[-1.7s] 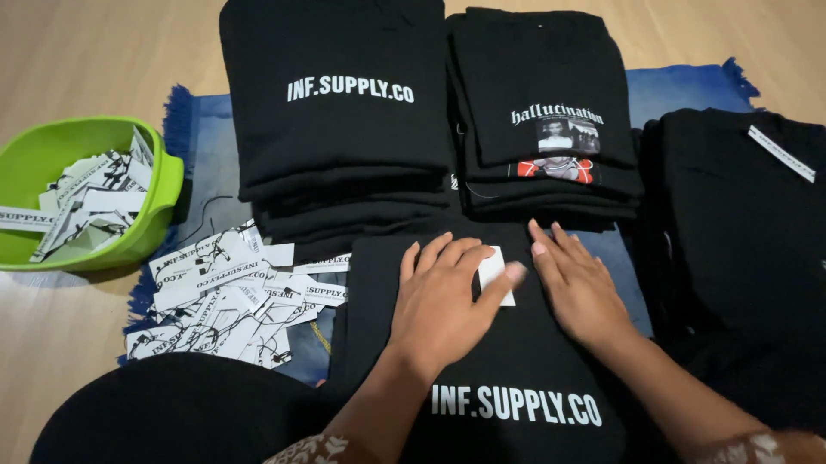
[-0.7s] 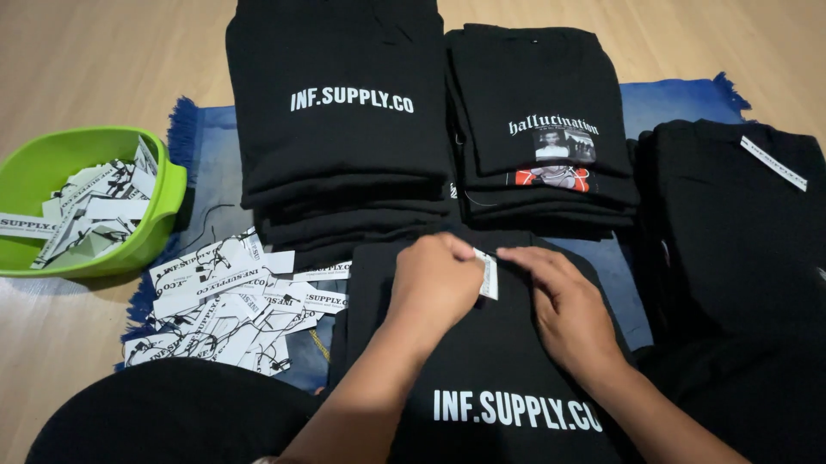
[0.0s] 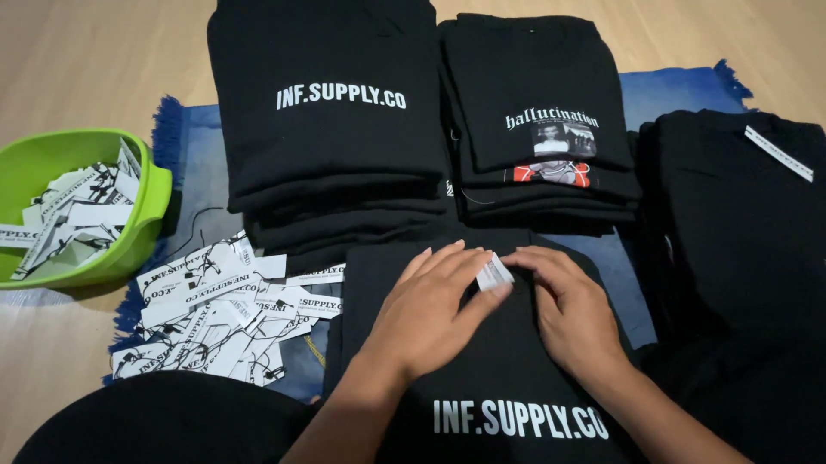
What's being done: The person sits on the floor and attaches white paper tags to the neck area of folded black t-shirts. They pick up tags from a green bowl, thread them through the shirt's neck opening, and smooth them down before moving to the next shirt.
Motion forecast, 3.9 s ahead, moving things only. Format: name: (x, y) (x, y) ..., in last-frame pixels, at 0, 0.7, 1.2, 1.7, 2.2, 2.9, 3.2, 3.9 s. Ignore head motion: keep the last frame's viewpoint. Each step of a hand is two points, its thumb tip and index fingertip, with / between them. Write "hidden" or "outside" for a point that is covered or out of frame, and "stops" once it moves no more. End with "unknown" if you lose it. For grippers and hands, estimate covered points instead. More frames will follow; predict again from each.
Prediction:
white paper brand tag: (493, 273) (497, 271) (507, 283) (506, 291) (504, 294) (497, 282) (497, 282) (493, 272)
left hand: (502, 294)/(489, 258) (506, 276)/(495, 259) (511, 286)/(495, 265) (494, 295)/(492, 259) (495, 299)/(496, 267) (435, 252)/(408, 240) (422, 250)/(397, 247) (373, 260)/(332, 268)
right hand: (544, 290)/(509, 262) (548, 287)/(504, 284) (508, 303)/(510, 298) (514, 312)/(507, 283) (532, 275)/(521, 255) (532, 253)/(562, 241) (552, 252)/(575, 249) (574, 266)/(640, 241)

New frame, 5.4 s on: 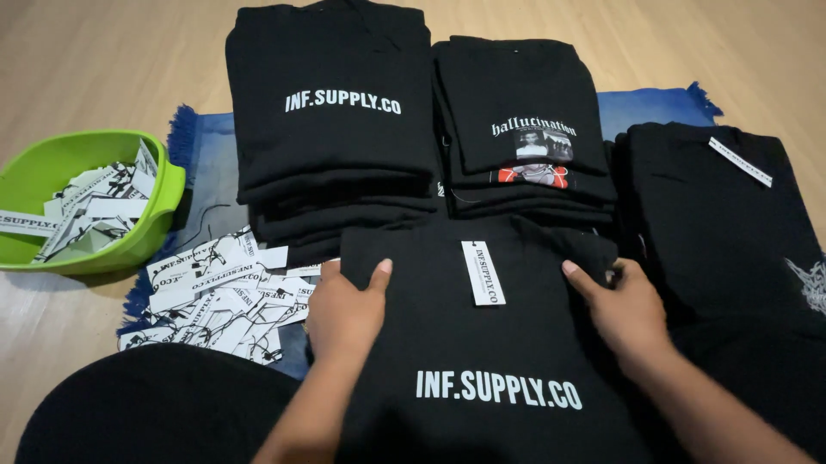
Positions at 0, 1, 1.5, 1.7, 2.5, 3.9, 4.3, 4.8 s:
folded black INF.SUPPLY.CO t-shirt: (493, 367) (498, 373) (483, 362) (486, 360) (497, 373) (518, 358) (534, 359) (531, 366)
white paper brand tag: (483, 272) (481, 266) (469, 259) (474, 255) (480, 263) (498, 256) (514, 260) (513, 265)
left hand: (383, 264)/(347, 272) (382, 286)/(324, 305) (362, 268)/(319, 289) (375, 295)/(334, 327) (387, 323)/(376, 326) (406, 277)/(360, 273) (427, 269)/(370, 256) (427, 271)/(387, 312)
right hand: (564, 270)/(606, 272) (576, 313)/(620, 308) (562, 318)/(615, 306) (570, 319)/(606, 349) (595, 327)/(587, 311) (610, 279)/(626, 265) (625, 285)/(658, 278) (618, 289)/(656, 286)

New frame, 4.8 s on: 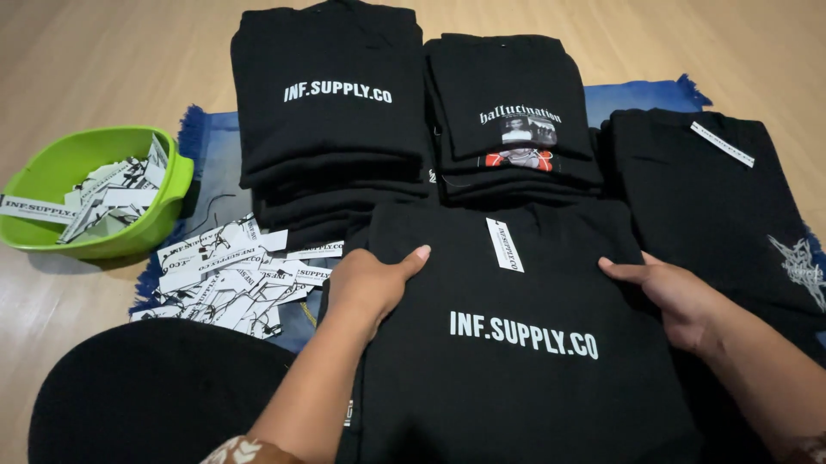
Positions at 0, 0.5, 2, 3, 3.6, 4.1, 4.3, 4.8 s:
folded black INF.SUPPLY.CO t-shirt: (521, 336) (477, 332) (533, 316) (629, 262) (757, 236) (727, 208) (725, 205) (702, 211)
white paper brand tag: (505, 245) (463, 235) (509, 233) (618, 167) (737, 165) (727, 138) (715, 140) (700, 144)
left hand: (421, 252)/(385, 293) (364, 266)/(366, 280) (412, 249)/(393, 237) (502, 172)/(454, 155) (609, 176)/(572, 151) (606, 193)/(581, 168) (604, 194)/(575, 170) (592, 240)/(562, 175)
right hand: (606, 265)/(646, 264) (569, 251)/(566, 257) (633, 272)/(656, 253) (765, 227)/(725, 210) outside (804, 251)/(803, 253) (813, 240)/outside (779, 289)/(798, 248)

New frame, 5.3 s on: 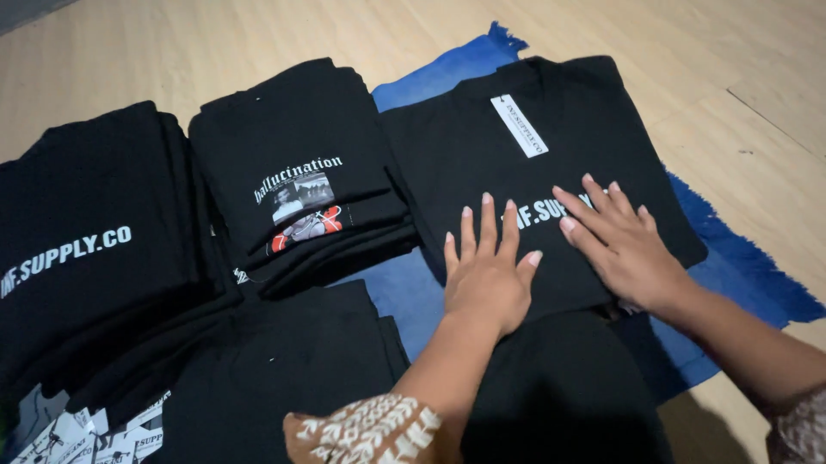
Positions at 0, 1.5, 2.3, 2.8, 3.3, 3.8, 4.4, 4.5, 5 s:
left hand: (532, 255)/(508, 207) (526, 232)/(473, 182) (312, 282)/(309, 283) (273, 324)/(273, 316) (264, 350)/(262, 312) (193, 383)/(173, 385) (147, 402)/(101, 426) (146, 406)/(108, 433) (169, 396)/(171, 396)
right hand: (569, 228)/(560, 194) (567, 142)/(573, 115) (476, 188)/(484, 174) (320, 306)/(316, 287) (265, 347)/(284, 306) (246, 375)/(257, 326) (239, 396)/(247, 346) (237, 398)/(245, 348) (255, 383)/(265, 333)

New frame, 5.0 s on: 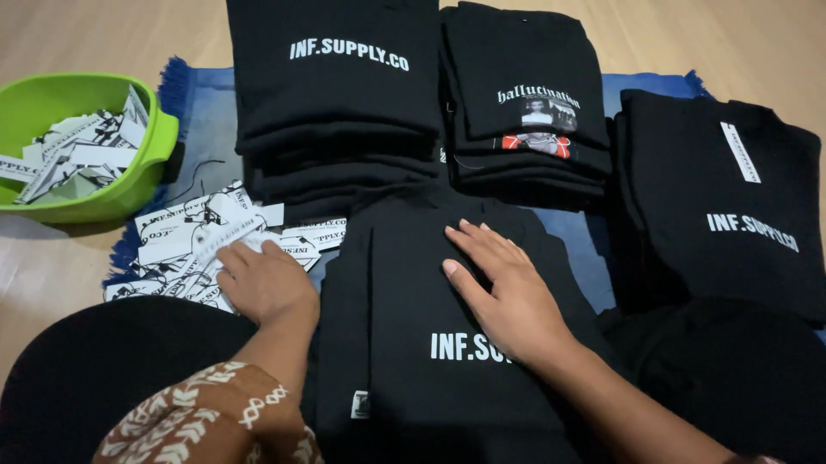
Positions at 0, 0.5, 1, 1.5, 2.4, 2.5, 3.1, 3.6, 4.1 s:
white paper brand tag: hidden hidden (352, 250) (404, 241) (381, 259) (412, 250) (482, 282) (488, 274) (490, 292)
left hand: (273, 255)/(265, 256) (308, 209)/(292, 215) (351, 201)/(343, 227) (442, 225)/(421, 237) (353, 207)/(373, 190) (382, 201)/(406, 186) (494, 222)/(480, 218) (503, 254)/(476, 221) (509, 270)/(490, 228)
right hand: (448, 267)/(449, 235) (463, 263)/(464, 231) (464, 263)/(465, 231) (463, 261)/(463, 233) (462, 264)/(462, 229) (468, 258)/(465, 233) (497, 236)/(487, 244) (521, 244)/(509, 253) (506, 241)/(500, 255)

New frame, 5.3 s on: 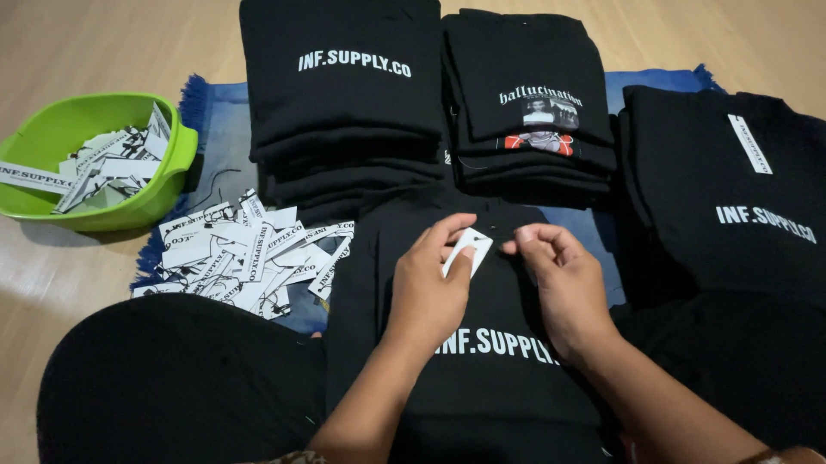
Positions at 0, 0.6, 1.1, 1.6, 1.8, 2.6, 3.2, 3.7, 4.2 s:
white paper brand tag: (461, 259) (377, 250) (336, 249) (337, 250) (338, 249) (353, 240) (448, 262) (488, 237) (487, 244)
left hand: (467, 253)/(474, 219) (377, 239)/(364, 213) (353, 243)/(317, 225) (336, 262)/(327, 245) (344, 249)/(339, 237) (353, 244)/(356, 231) (525, 269)/(506, 224) (467, 244)/(447, 229) (492, 250)/(478, 245)
right hand: (526, 238)/(524, 236) (540, 227)/(541, 228) (531, 237)/(536, 230) (525, 238)/(528, 234) (522, 239)/(524, 234) (522, 240)/(523, 235) (479, 284)/(479, 256) (518, 239)/(510, 244) (482, 265)/(488, 208)

